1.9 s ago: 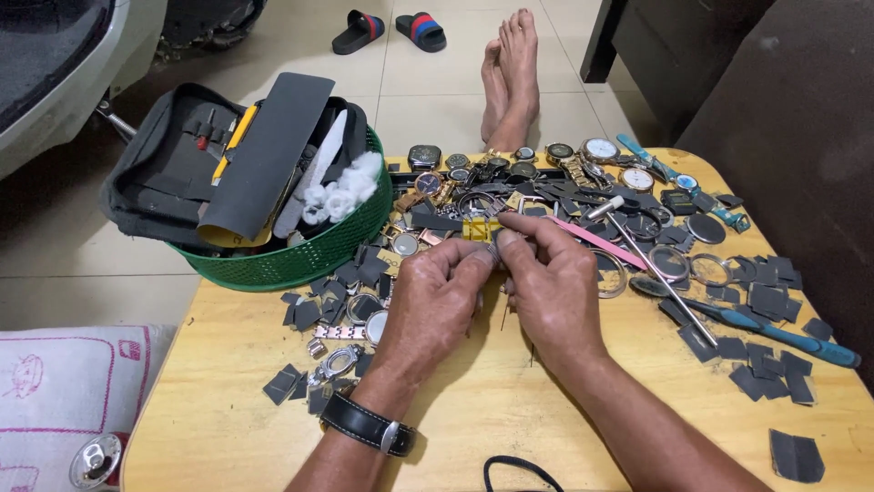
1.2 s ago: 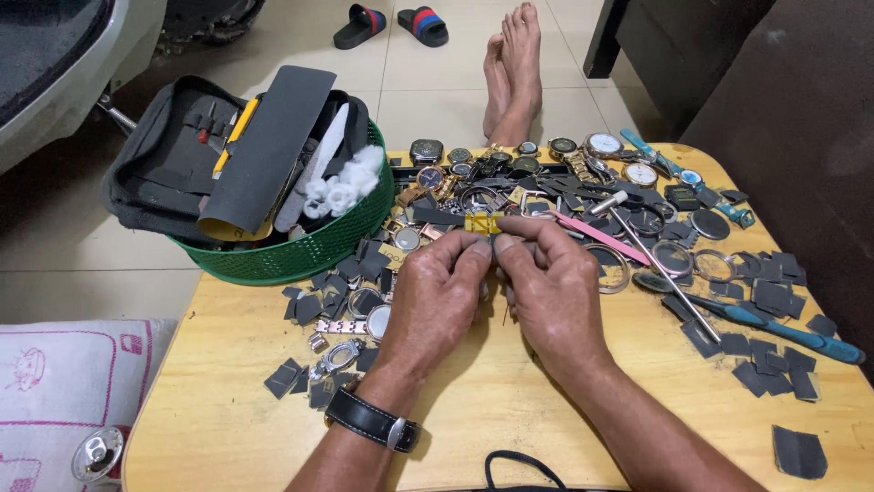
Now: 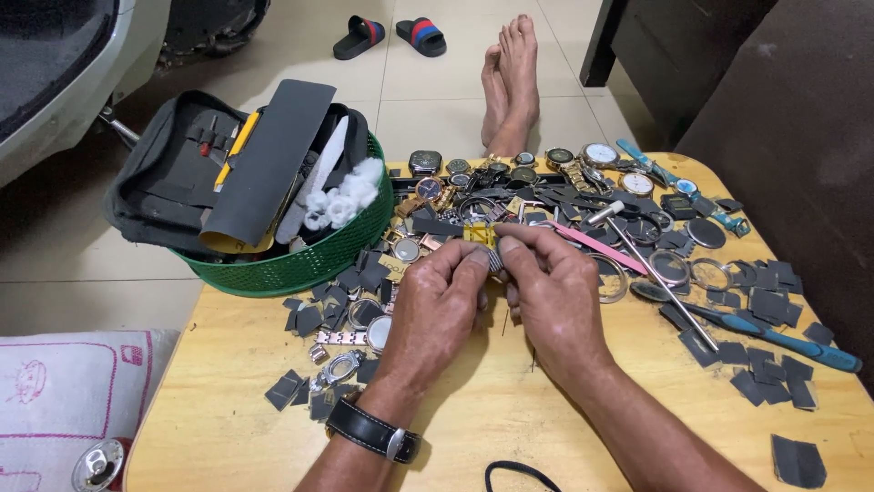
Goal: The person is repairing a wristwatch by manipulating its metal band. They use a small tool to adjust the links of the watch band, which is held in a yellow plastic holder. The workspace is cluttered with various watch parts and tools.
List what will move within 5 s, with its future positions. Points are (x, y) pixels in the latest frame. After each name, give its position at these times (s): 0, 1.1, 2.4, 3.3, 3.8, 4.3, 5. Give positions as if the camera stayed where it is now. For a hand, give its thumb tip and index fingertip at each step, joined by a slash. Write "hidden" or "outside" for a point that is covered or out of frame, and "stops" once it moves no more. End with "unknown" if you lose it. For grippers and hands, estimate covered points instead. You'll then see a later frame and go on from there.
small dark sandpaper piece: (497, 247) (497, 243) hidden (490, 248) (483, 254) stops
right hand: (507, 244)/(496, 228) (507, 246)/(498, 225) (502, 250)/(491, 232) (501, 247)/(499, 230) (495, 255)/(491, 238) (492, 259)/(480, 240) (496, 260)/(481, 239)

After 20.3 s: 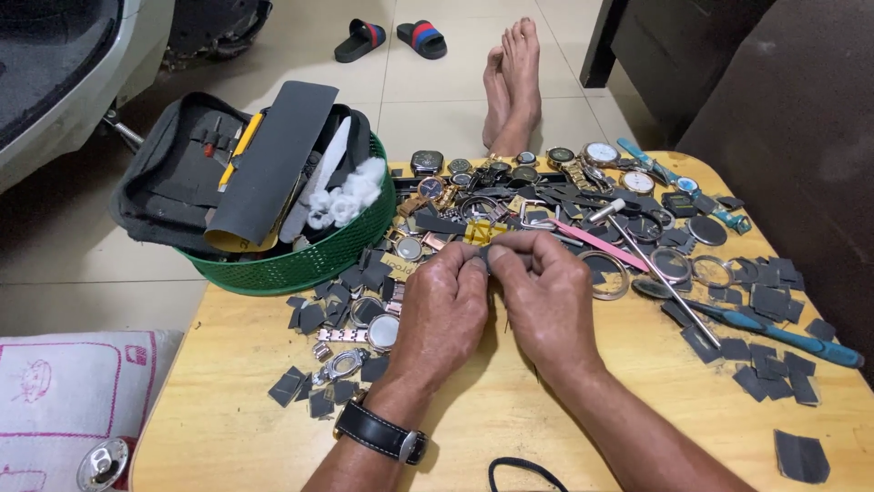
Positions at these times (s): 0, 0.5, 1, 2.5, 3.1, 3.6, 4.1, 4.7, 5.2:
right hand: (499, 256)/(493, 245) (494, 252)/(494, 236) (502, 251)/(499, 238) (506, 244)/(509, 229) (499, 242)/(501, 234) (499, 251)/(499, 234) (495, 248)/(493, 236) (492, 253)/(489, 240) (488, 252)/(486, 242)

